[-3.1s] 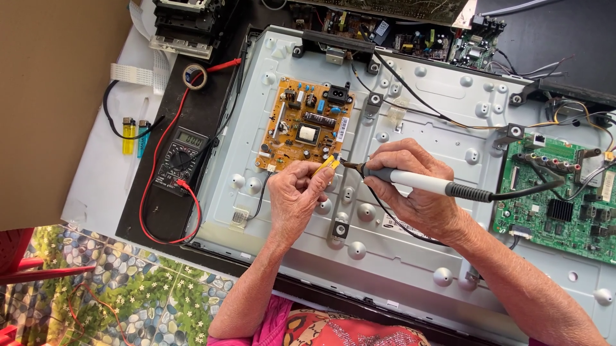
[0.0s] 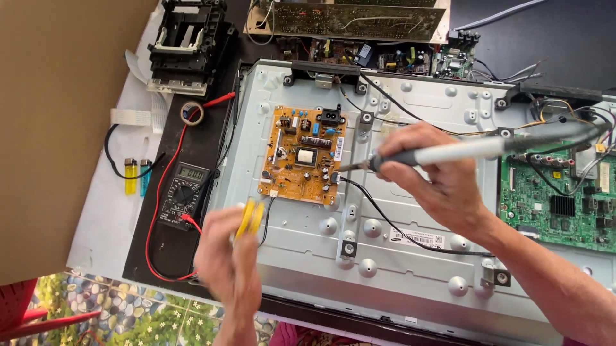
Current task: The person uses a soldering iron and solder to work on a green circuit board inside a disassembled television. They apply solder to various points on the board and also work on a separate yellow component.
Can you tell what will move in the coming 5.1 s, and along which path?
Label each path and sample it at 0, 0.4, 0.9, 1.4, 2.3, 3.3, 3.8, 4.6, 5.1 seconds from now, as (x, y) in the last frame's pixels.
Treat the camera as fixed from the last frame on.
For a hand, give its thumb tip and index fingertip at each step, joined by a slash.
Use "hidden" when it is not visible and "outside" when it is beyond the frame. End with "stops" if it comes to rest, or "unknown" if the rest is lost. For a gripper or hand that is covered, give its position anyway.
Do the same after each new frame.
white and grey soldering iron: (438, 154) (356, 136) (345, 140) (344, 142) (346, 147) (348, 184) (349, 215) (347, 221) (347, 224)
yellow solder spool: (250, 218) (271, 170) (276, 168) (276, 167) (276, 167) (274, 169) stops
left hand: (250, 230)/(259, 229) (271, 171)/(270, 181) (281, 165)/(276, 179) (282, 165)/(277, 180) (283, 163)/(276, 180) (282, 164)/(274, 180) (281, 164)/(275, 181) (281, 165)/(277, 182) (276, 170)/(275, 184)
right hand: (381, 168)/(385, 156) (314, 153)/(316, 142) (305, 153)/(305, 146) (306, 153)/(305, 147) (307, 156)/(308, 151) (309, 187)/(309, 180) (321, 207)/(318, 207) (324, 210)/(312, 209) (323, 211)/(319, 215)

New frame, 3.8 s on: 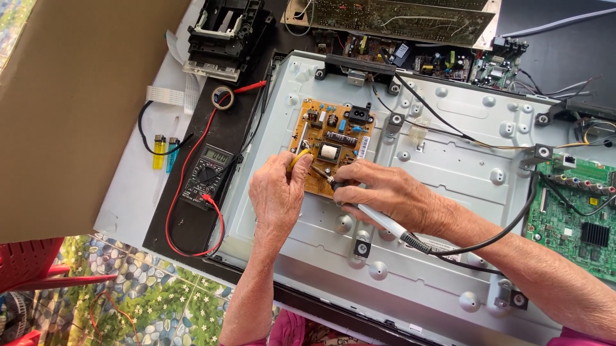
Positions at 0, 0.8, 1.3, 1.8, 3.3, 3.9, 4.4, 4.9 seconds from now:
white and grey soldering iron: (371, 211) (367, 218) stops
yellow solder spool: (300, 158) (300, 159) (299, 160) (296, 169) (299, 160) (300, 165) (295, 172) (293, 177)
left hand: (307, 154)/(299, 170) (307, 155)/(301, 171) (302, 159)/(299, 173) (305, 166)/(299, 174) (310, 157)/(298, 169) (301, 163)/(297, 173) (296, 173)/(292, 178) (296, 179)/(291, 179)

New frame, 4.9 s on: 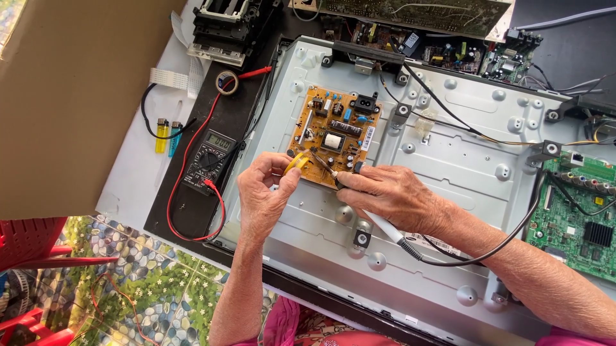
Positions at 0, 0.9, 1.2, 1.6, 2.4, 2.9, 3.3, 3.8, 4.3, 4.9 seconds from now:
yellow solder spool: (296, 164) (291, 166) (291, 170) (292, 172) (288, 171) (284, 168) (285, 170) (283, 170) (286, 170) (289, 170)
left hand: (299, 166)/(294, 167) (295, 168)/(289, 163) (298, 175)/(293, 169) (293, 183)/(291, 173) (283, 175)/(289, 168) (280, 169)/(283, 164) (283, 172)/(283, 170) (285, 174)/(283, 172) (291, 179)/(286, 176) (295, 177)/(288, 175)

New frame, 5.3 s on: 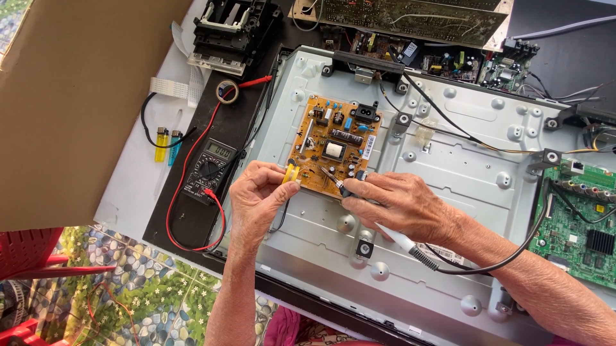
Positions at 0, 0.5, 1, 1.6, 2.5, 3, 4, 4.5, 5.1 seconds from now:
yellow solder spool: (291, 176) (289, 176) (293, 176) (295, 176) (297, 174) (298, 170) stops
left hand: (300, 183)/(290, 181) (297, 183)/(287, 182) (303, 183)/(292, 181) (303, 183)/(292, 183) (307, 182)/(294, 183) (308, 179)/(295, 179) (310, 183)/(298, 183) (310, 184)/(298, 183) (313, 178)/(300, 179)

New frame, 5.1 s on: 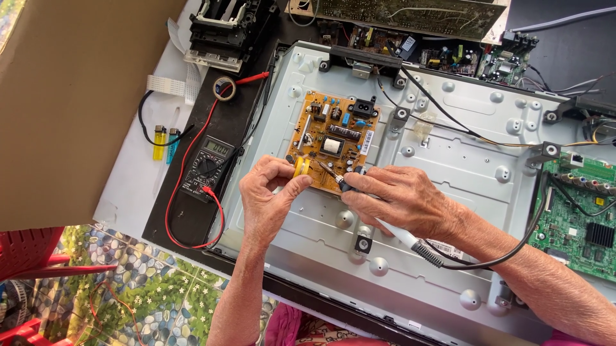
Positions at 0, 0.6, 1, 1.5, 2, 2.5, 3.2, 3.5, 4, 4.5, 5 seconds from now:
white and grey soldering iron: (381, 220) (395, 220) (396, 224) (391, 227) (394, 229) stops
yellow solder spool: (301, 168) (307, 188) (308, 189) (312, 188) (312, 191) (311, 191) (312, 198) (312, 198) (313, 199) (309, 202) (298, 201)
left hand: (312, 174)/(299, 176) (317, 198)/(305, 197) (317, 197)/(305, 199) (320, 197)/(308, 198) (321, 199)/(308, 202) (321, 199)/(309, 203) (320, 203)/(310, 209) (320, 204)/(309, 211) (322, 203)/(309, 213) (319, 205)/(306, 217) (308, 208)/(297, 211)
right hand: (357, 196)/(350, 198) (362, 198)/(360, 202) (359, 204)/(357, 207) (358, 208)/(357, 210) (360, 210)/(357, 213) (361, 218)/(364, 222) stops

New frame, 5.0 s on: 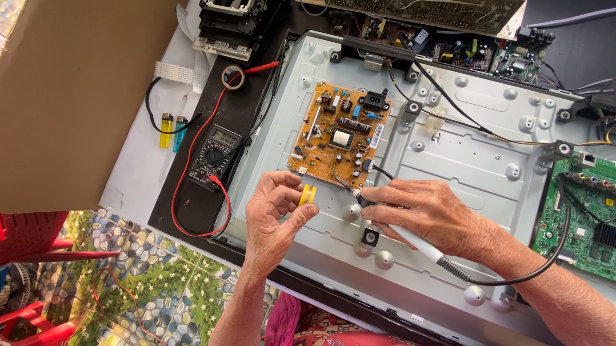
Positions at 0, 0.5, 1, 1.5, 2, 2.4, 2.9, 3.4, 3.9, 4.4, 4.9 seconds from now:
white and grey soldering iron: (402, 232) (404, 232) (405, 232) (405, 232) (406, 232) (405, 232) (405, 233) (405, 232) (405, 233) (430, 243) (443, 254)
yellow solder spool: (307, 196) (297, 192) (300, 189) (306, 187) (302, 182) (305, 183) (303, 179) (306, 178) (309, 179) (330, 189) (344, 194)
left hand: (317, 203)/(305, 206) (293, 192)/(302, 195) (304, 204)/(305, 191) (309, 199)/(309, 186) (304, 192)/(305, 183) (303, 188)/(304, 184) (302, 184)/(303, 182) (306, 182)/(306, 181) (305, 184)/(309, 183) (329, 194)/(329, 191) (342, 198)/(341, 197)
right hand: (372, 212)/(373, 221) (373, 211)/(374, 220) (372, 212)/(373, 220) (373, 212)/(374, 220) (374, 212)/(376, 221) (373, 213)/(376, 221) (374, 213)/(376, 221) (373, 214)/(375, 220) (374, 213)/(377, 221) (395, 219)/(391, 226) (404, 226)/(403, 233)

